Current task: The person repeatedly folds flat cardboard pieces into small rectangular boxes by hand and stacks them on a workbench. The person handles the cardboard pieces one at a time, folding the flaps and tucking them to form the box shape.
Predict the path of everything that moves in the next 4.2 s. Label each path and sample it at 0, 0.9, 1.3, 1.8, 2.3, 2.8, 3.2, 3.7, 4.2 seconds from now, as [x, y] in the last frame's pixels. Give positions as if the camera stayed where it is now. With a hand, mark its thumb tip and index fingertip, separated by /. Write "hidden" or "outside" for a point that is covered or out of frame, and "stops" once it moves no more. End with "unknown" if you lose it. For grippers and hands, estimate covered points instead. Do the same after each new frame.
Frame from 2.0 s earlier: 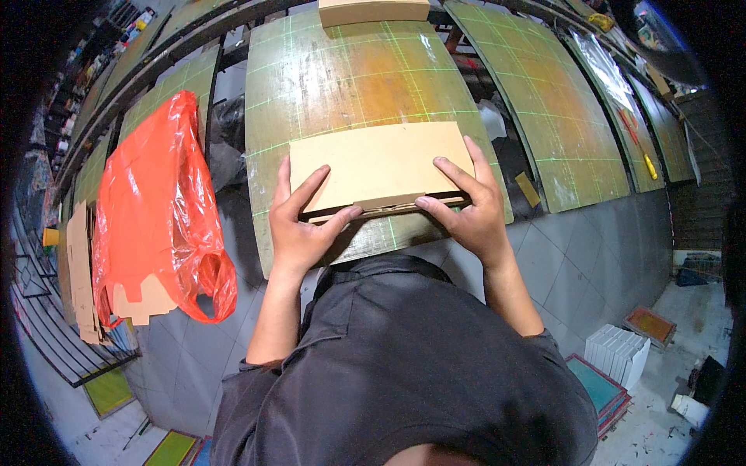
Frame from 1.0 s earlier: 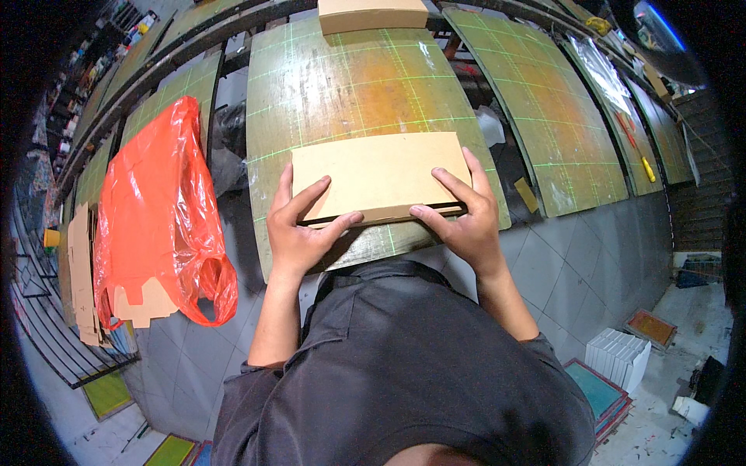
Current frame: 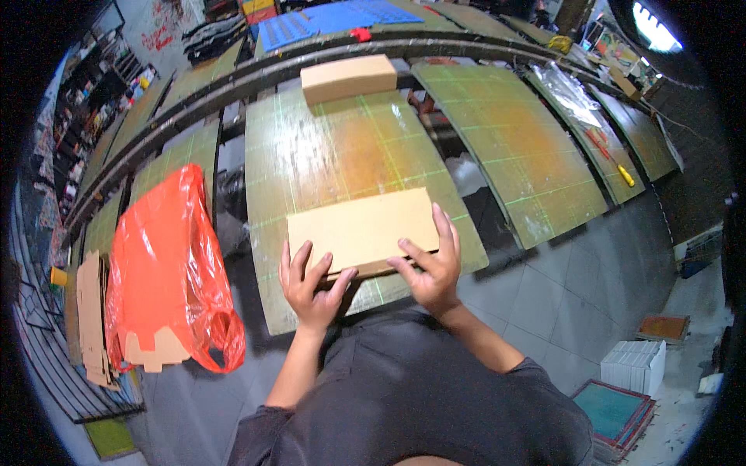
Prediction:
brown cardboard box: [362, 231] [365, 234] [361, 179] [354, 63] stops
brown cardboard box folded from a flat sheet: hidden hidden hidden hidden [72, 320] [86, 321] [77, 337] [46, 306] [233, 214]
left hand: [349, 273]/[329, 259] [348, 281]/[348, 263] [320, 227]/[279, 195] [329, 87]/[309, 77] [212, 243]/[187, 188] [109, 368]/[101, 359] [104, 357]/[102, 353] [38, 308]/[35, 304] [362, 275]/[365, 262]
right hand: [391, 263]/[402, 244] [385, 284]/[386, 259] [413, 213]/[448, 170] [387, 76]/[403, 53] [413, 181]/[422, 138] [331, 277]/[360, 234] [262, 310]/[256, 269] [336, 325]/[354, 289] [418, 253]/[456, 208]

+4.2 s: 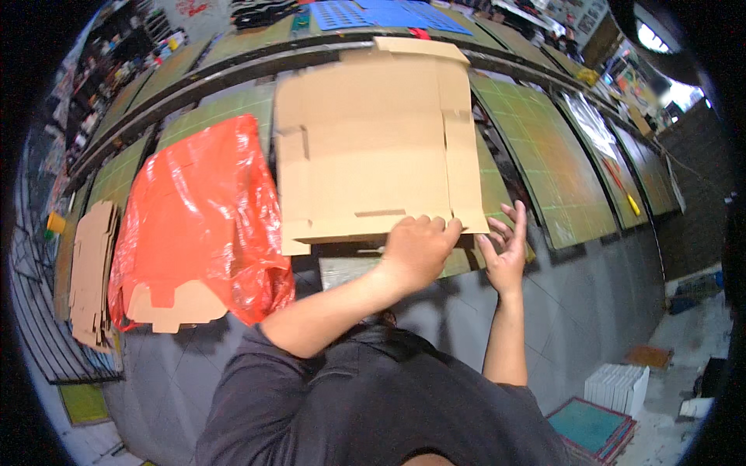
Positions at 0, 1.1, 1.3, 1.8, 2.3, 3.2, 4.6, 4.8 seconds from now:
brown cardboard box folded from a flat sheet: [375, 151] [421, 201] [419, 198] [425, 194] [435, 192] [431, 164] [425, 198] [424, 196]
left hand: [440, 244]/[447, 232] [347, 245]/[342, 240] [342, 234]/[324, 224] [359, 236]/[357, 224] [336, 270]/[359, 221] [359, 212]/[350, 191] [341, 196]/[353, 200] [343, 200]/[348, 196]
right hand: [479, 236]/[514, 202] [483, 248]/[498, 223] [473, 241]/[480, 224] [460, 231]/[470, 222] [483, 256]/[472, 222] [469, 218]/[478, 201] [468, 204]/[461, 201] [469, 203]/[463, 199]

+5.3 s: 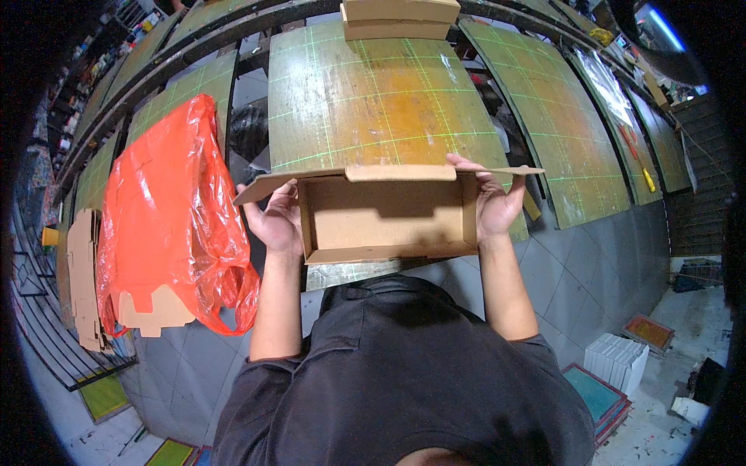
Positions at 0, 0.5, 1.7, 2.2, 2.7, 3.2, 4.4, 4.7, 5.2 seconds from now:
brown cardboard box folded from a flat sheet: [388, 212] [393, 205] [386, 199] [387, 198] outside outside outside stops
brown cardboard box folded from a flat sheet: [84, 277] [84, 277] [84, 277] [84, 277] [84, 277] [84, 277] [84, 277] [85, 278] [70, 269]
left hand: [240, 190]/[298, 171] [283, 188]/[305, 167] [368, 244]/[344, 215] [365, 244]/[342, 219] [352, 13]/outside outside [90, 324]/[85, 330] [100, 319]/[102, 331] [52, 292]/[54, 287]
right hand: [526, 170]/[463, 162] [471, 176]/[456, 157] [431, 233]/[444, 198] [422, 237]/[444, 200] [480, 31]/[512, 5] outside [501, 166]/[529, 141] [307, 170]/[335, 121] [230, 225]/[240, 170]

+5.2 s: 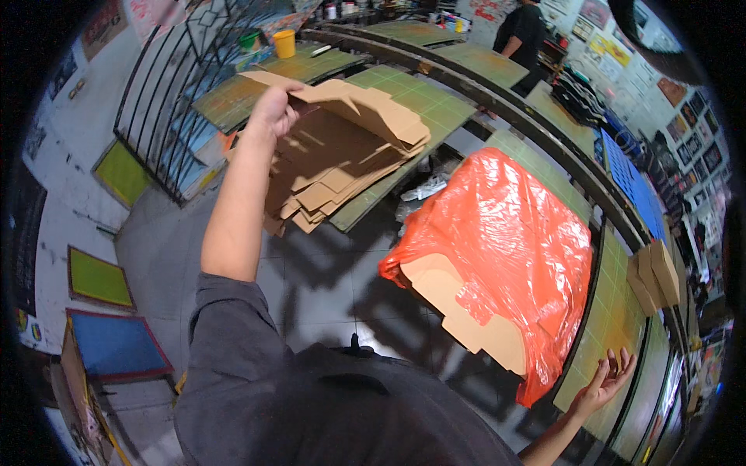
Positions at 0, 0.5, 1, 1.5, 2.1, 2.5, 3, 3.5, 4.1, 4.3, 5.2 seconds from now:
brown cardboard box folded from a flat sheet: [338, 111] [596, 165] [613, 344] [587, 390] [588, 393] [588, 391] [589, 391] [586, 389] [589, 392] [590, 392] [600, 372]
right hand: [607, 362]/[632, 353] [623, 423]/[638, 416] [597, 414]/[634, 408] [584, 440]/[590, 435] [589, 445]/[598, 433] [584, 442]/[590, 438] [590, 425]/[597, 421] [588, 426]/[594, 424] [575, 448]/[599, 424] [576, 445]/[602, 425] [581, 420]/[588, 413]

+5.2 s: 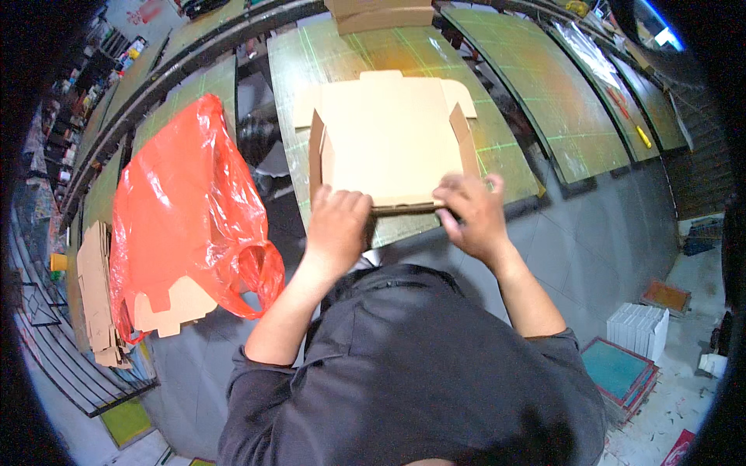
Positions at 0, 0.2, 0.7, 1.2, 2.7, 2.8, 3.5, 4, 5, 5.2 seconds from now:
brown cardboard box folded from a flat sheet: [390, 146] [391, 146] [392, 154] [362, 166] [304, 437] [313, 444] [449, 130] [457, 132] [467, 131] [469, 130]
left hand: [361, 220]/[363, 207] [364, 227]/[363, 221] [316, 153]/[325, 157] [281, 171]/[297, 171] [203, 350]/[208, 341] [210, 343]/[213, 329] [316, 113]/[332, 96] [360, 141]/[341, 131] [416, 168]/[366, 143] [417, 168]/[375, 142]
right hand: [441, 214]/[437, 200] [441, 219]/[438, 211] [459, 151]/[465, 140] [443, 137]/[433, 137] [463, 297]/[410, 272] [482, 306]/[430, 284] [505, 88]/[481, 71] [491, 120]/[485, 104] [468, 158]/[475, 126] [470, 157]/[475, 127]

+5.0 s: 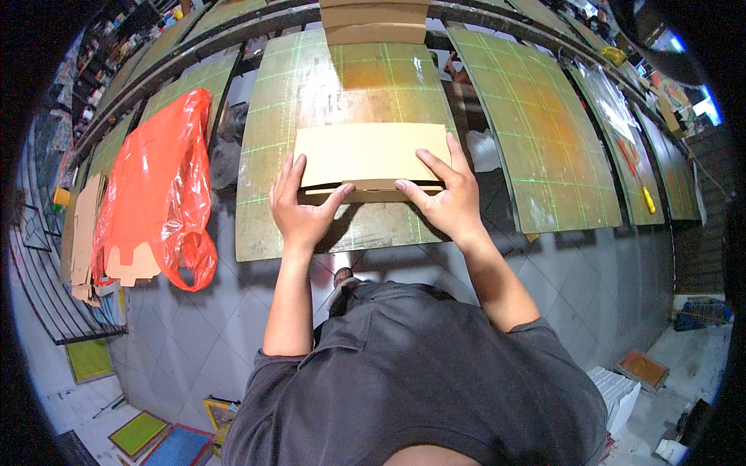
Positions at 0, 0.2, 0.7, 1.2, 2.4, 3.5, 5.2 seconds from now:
brown cardboard box folded from a flat sheet: [372, 160] [371, 160] [370, 161] [366, 163] outside outside outside
flat die-cut cardboard sheet: [85, 236] [85, 236] [85, 236] [85, 236] [85, 236] [85, 236] [204, 94]
left hand: [346, 189]/[303, 158] [347, 190]/[310, 159] [339, 205]/[328, 178] outside outside [106, 307]/[112, 306] [192, 176]/[177, 147]
right hand: [400, 187]/[420, 154] [402, 186]/[417, 156] [400, 199]/[398, 184] [400, 198]/[396, 186] outside [372, 175]/[393, 138] [386, 263]/[451, 227]

